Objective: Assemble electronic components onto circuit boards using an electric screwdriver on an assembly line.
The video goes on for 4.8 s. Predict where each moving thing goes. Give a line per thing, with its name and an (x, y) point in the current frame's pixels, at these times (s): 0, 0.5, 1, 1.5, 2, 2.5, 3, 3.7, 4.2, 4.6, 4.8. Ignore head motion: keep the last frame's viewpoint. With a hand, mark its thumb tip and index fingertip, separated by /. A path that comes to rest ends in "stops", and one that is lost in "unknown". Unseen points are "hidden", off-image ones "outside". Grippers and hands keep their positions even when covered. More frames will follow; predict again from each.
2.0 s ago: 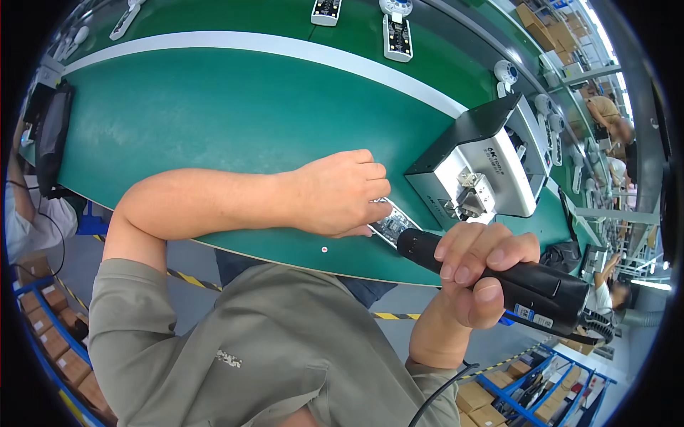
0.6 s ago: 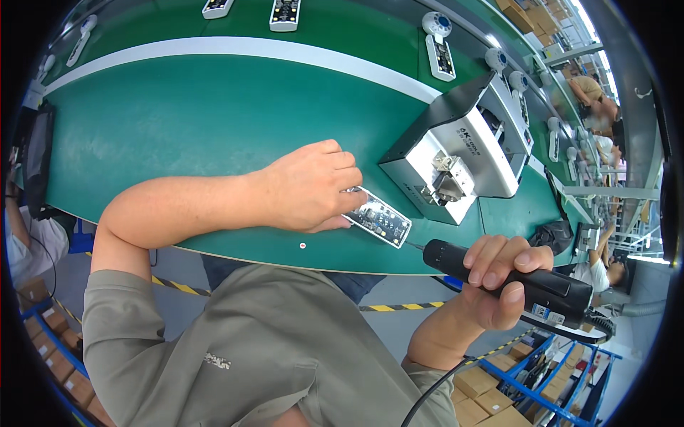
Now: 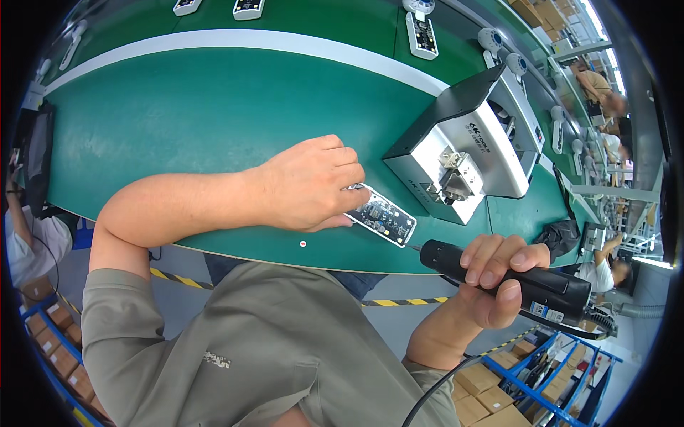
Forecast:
black electric screwdriver: (504, 276) (505, 289) (489, 254) (507, 267) (560, 262) (533, 267) (515, 249) (520, 275) (507, 252) (496, 241) (495, 239)
white handheld fan with exposed circuit board: (361, 209) (358, 213) outside outside stops
white handheld fan with exposed circuit board: (249, 6) (249, 6) (249, 6) outside (393, 233) (403, 228) (395, 230) stops
right hand: (505, 290)/(523, 260) (509, 297)/(516, 272) (495, 248)/(501, 229) (507, 259)/(513, 238) (569, 263)/(577, 239) (532, 279)/(551, 249) (517, 265)/(533, 225) (535, 305)/(553, 265) (513, 269)/(524, 228) (487, 249)/(501, 218) (479, 242)/(496, 211)

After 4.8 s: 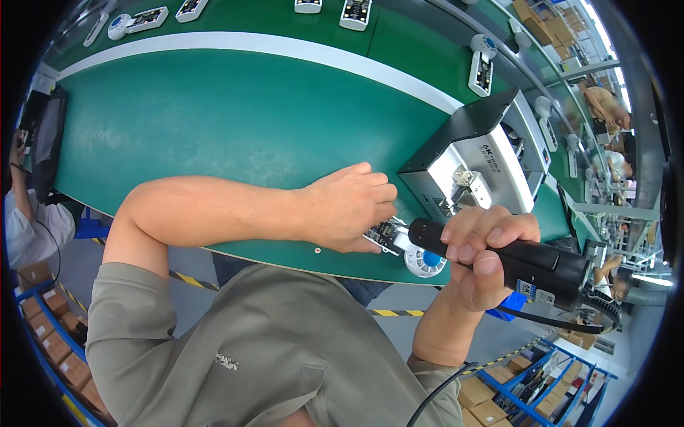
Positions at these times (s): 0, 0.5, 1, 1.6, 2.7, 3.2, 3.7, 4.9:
black electric screwdriver: (498, 257) (546, 273) (500, 291) (481, 301) (553, 288) (551, 271) (493, 260) (465, 213)
white handheld fan with exposed circuit board: (356, 11) (356, 11) (356, 11) (356, 11) (192, 40) (152, 86) stops
left hand: (374, 243)/(386, 215) (378, 242)/(383, 215) (381, 241)/(384, 216) (384, 242)/(384, 214) (173, 75)/(177, 49) (300, 201)/(316, 148) (353, 225)/(368, 195) (351, 230)/(355, 204)
right hand: (483, 260)/(501, 231) (566, 286)/(583, 260) (504, 308)/(518, 273) (468, 315)/(485, 287) (570, 300)/(581, 271) (550, 270)/(565, 244) (492, 268)/(516, 226) (434, 203)/(455, 173)

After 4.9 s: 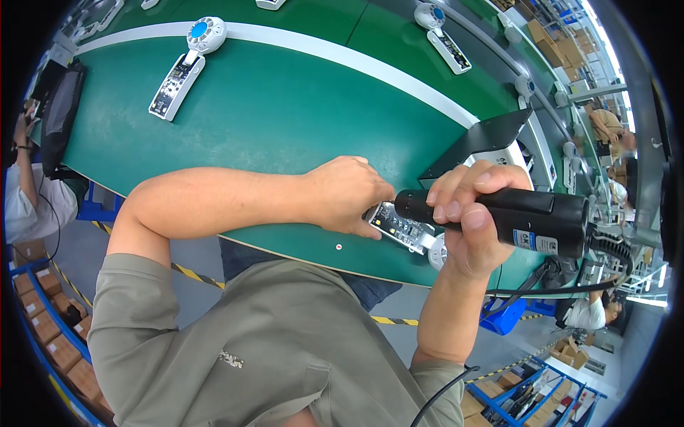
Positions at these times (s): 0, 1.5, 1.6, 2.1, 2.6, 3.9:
black electric screwdriver: (492, 216) (487, 260) (481, 259) (469, 266) (501, 279) (501, 311)
white handheld fan with exposed circuit board: (413, 235) (407, 229) (404, 227) (408, 238) outside outside
white handheld fan with exposed circuit board: (526, 98) (526, 98) (526, 98) (526, 98) (526, 98) (461, 12)
left hand: (372, 230)/(378, 205) (372, 229)/(377, 206) (365, 230)/(382, 205) (373, 228)/(378, 205) (150, 1)/(135, 20) (408, 36)/(411, 32)
right hand: (467, 206)/(485, 182) (475, 267)/(489, 232) (462, 270)/(480, 236) (446, 262)/(473, 244) (515, 285)/(522, 263) (503, 314)/(512, 295)

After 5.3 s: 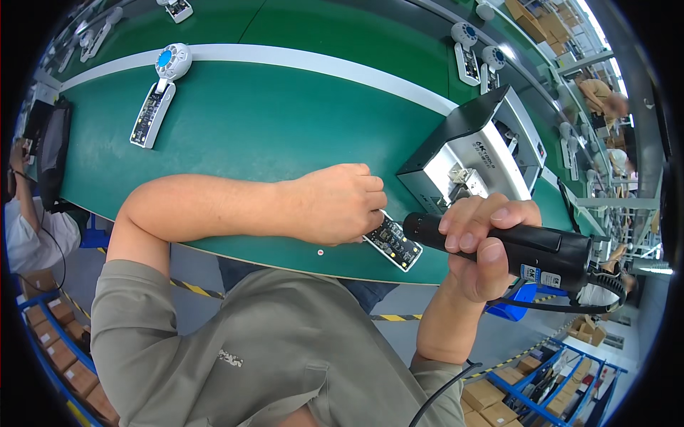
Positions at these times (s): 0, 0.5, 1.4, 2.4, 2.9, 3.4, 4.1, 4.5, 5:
black electric screwdriver: (498, 246) (491, 233) (539, 265) (527, 263) (523, 254) (555, 246) (485, 255) (512, 257) (557, 243)
white handheld fan with exposed circuit board: (379, 232) (382, 230) (385, 223) (388, 221) (390, 218) (388, 217) (378, 216) (378, 215) (384, 213)
left hand: (354, 234)/(371, 215) (366, 227)/(369, 216) (367, 227)/(372, 210) (362, 228)/(373, 208) (363, 228)/(375, 209) (369, 226)/(374, 209) (366, 226)/(376, 208) (375, 218)/(374, 209) (374, 222)/(376, 211)
right hand: (483, 243)/(508, 214) (459, 237)/(489, 206) (542, 271)/(559, 241) (520, 257)/(538, 239) (519, 257)/(534, 235) (560, 252)/(578, 227) (466, 269)/(488, 232) (513, 268)/(530, 233) (571, 251)/(581, 224)

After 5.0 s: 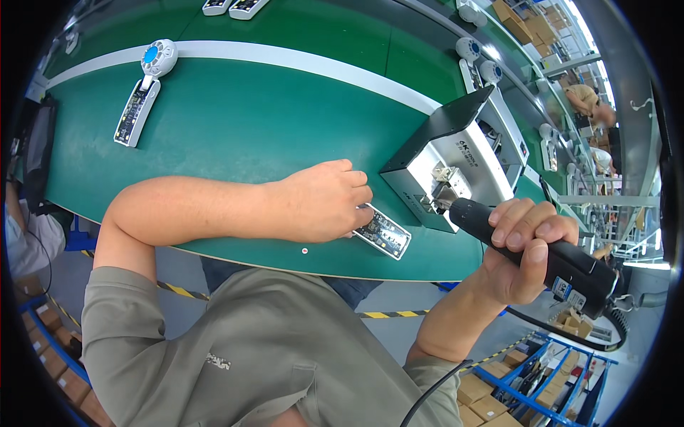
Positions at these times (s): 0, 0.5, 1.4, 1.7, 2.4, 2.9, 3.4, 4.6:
black electric screwdriver: (531, 251) (498, 289) (491, 283) (497, 273) (486, 251) (513, 269) (529, 254) (478, 230)
white handheld fan with exposed circuit board: (143, 94) (143, 94) (143, 94) (143, 94) (158, 97) (238, 125) (376, 228) (374, 229)
white handheld fan with exposed circuit board: (367, 222) (374, 222) (360, 227) (326, 106) outside stops
left hand: (352, 225)/(353, 214) (345, 227)/(363, 211) (345, 224)/(368, 203) (295, 116)/(318, 95) (174, 61)/(195, 44) (213, 115)/(239, 89) (353, 224)/(365, 208) (352, 230)/(366, 213)
right hand: (544, 258)/(554, 235) (501, 301)/(516, 274) (491, 296)/(503, 272) (502, 275)/(510, 257) (486, 246)/(491, 232) (518, 269)/(524, 248) (528, 254)/(540, 234) (455, 233)/(480, 205)

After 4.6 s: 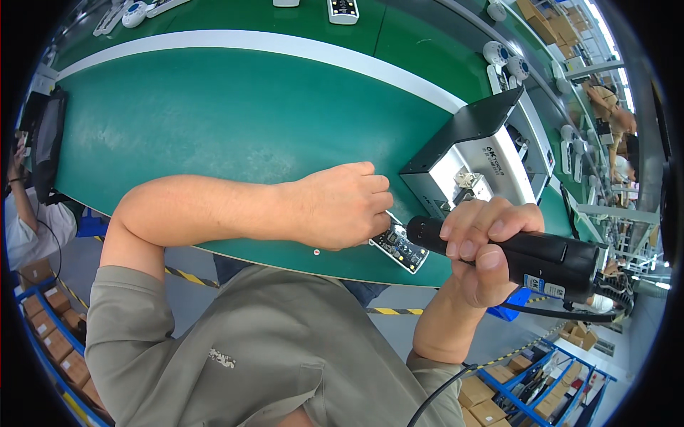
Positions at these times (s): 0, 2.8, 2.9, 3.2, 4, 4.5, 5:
black electric screwdriver: (502, 253) (550, 291) (549, 287) (545, 290) (517, 296) (488, 289) (503, 310)
left hand: (361, 233)/(377, 216) (366, 229)/(382, 217) stops
right hand: (476, 255)/(507, 223) (559, 298)/(578, 279) (552, 288)/(572, 269) (557, 293)/(574, 269) (521, 307)/(543, 276) (472, 305)/(499, 272) (501, 321)/(523, 293)

